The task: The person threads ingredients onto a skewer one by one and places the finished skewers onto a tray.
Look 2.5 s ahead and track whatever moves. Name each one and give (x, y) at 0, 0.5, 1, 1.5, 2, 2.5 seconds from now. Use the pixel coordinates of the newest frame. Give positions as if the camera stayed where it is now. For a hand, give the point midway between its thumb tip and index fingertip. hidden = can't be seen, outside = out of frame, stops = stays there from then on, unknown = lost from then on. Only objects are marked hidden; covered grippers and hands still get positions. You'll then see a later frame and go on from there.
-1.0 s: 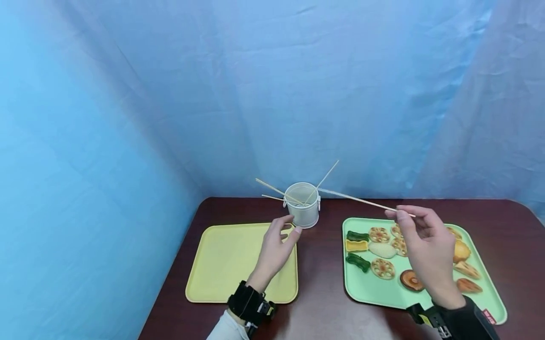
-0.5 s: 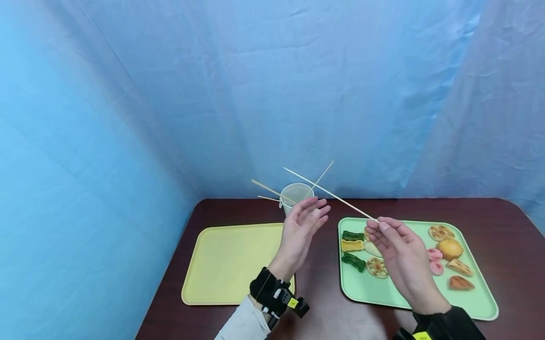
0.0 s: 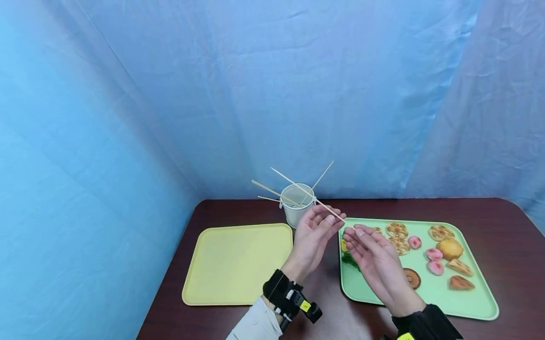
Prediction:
wooden skewer: (308, 195) (314, 194) (328, 207) (326, 219) (327, 227) (329, 235)
green pepper piece: (350, 260) (350, 260) (350, 260) (350, 259) (362, 239) (374, 217)
left hand: (334, 213) (329, 215) (317, 231) (314, 239) (312, 245) (312, 252)
right hand: (357, 227) (357, 229) (357, 254) (356, 265) (360, 241) (375, 216)

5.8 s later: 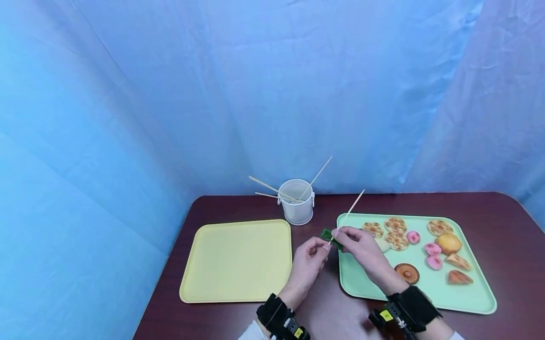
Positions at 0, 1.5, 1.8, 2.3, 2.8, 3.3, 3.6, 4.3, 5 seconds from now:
wooden skewer: (339, 229) (327, 233) (331, 237) (333, 242) (333, 244) (334, 244) (333, 245) (337, 239) (339, 237)
green pepper piece: (331, 239) (321, 245) (323, 248) (326, 252) (325, 254) (325, 254) (325, 255) (330, 249) (333, 246)
yellow pepper piece: hidden (361, 217) (363, 213) (365, 207) (367, 208) (365, 211) (364, 211) (353, 217) (341, 231)
left hand: (331, 247) (320, 253) (321, 257) (323, 259) (323, 261) (323, 261) (323, 261) (327, 256) (330, 254)
right hand: (335, 230) (361, 220) (364, 215) (364, 211) (365, 211) (367, 211) (366, 212) (358, 215) (345, 229)

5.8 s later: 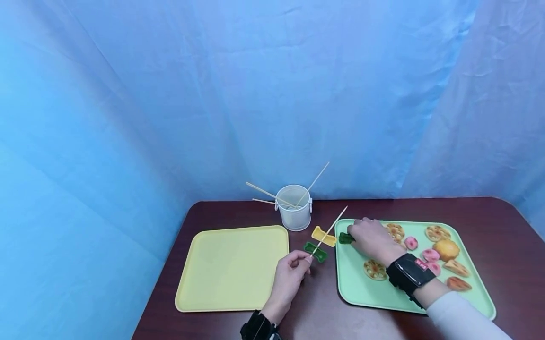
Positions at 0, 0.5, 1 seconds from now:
green pepper piece: (347, 238) (354, 223) (363, 213)
right hand: (353, 240) (356, 228) (369, 214)

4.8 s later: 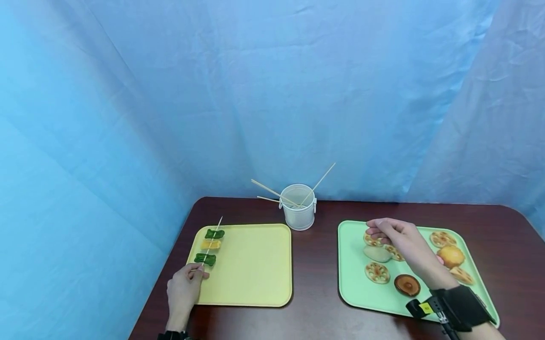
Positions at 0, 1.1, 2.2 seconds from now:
wooden skewer: (207, 255) (199, 265) (199, 265)
left hand: (204, 265) (195, 262) (270, 228)
right hand: (373, 221) (368, 222) (333, 178)

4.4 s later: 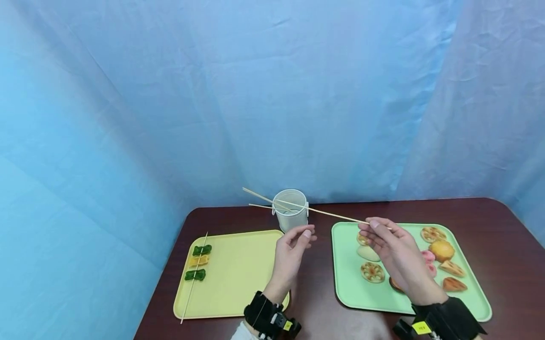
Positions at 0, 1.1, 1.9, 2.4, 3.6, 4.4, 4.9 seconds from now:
wooden skewer: (328, 213) (296, 211) (310, 222) (308, 228) (316, 237) (330, 250) (330, 250)
lotus root slice: (373, 272) (373, 272) (373, 272) (371, 271) (369, 230) (371, 217) (368, 220)
left hand: (313, 229) (315, 222) (307, 245) (303, 249) (306, 256) (316, 263) (314, 265)
right hand: (370, 221) (356, 228) (370, 258) (369, 270) (372, 222) (376, 210) (373, 212)

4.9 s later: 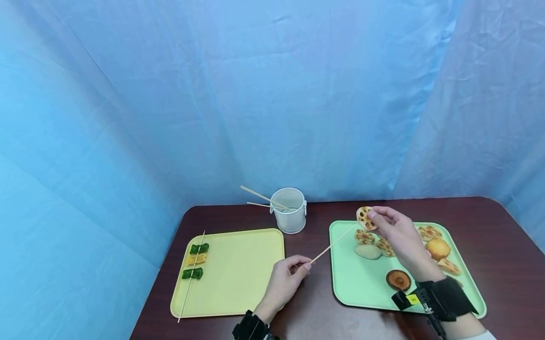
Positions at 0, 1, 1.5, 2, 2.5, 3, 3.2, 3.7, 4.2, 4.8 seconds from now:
wooden skewer: (328, 248) (327, 250) (328, 251) (330, 250) (331, 250) (336, 247) (340, 243) (340, 238) (338, 237) (329, 236)
lotus root slice: (367, 218) (363, 219) (361, 220) (356, 224) (355, 224) (357, 222) (347, 231) (340, 235) (332, 243) (325, 243)
left hand: (313, 264) (313, 264) (316, 266) (322, 265) (323, 263) (328, 262) (333, 259) (334, 255) (332, 256) (323, 255)
right hand: (371, 211) (368, 211) (365, 212) (359, 216) (358, 220) (358, 220) (349, 227) (342, 233) (338, 243) (354, 228)

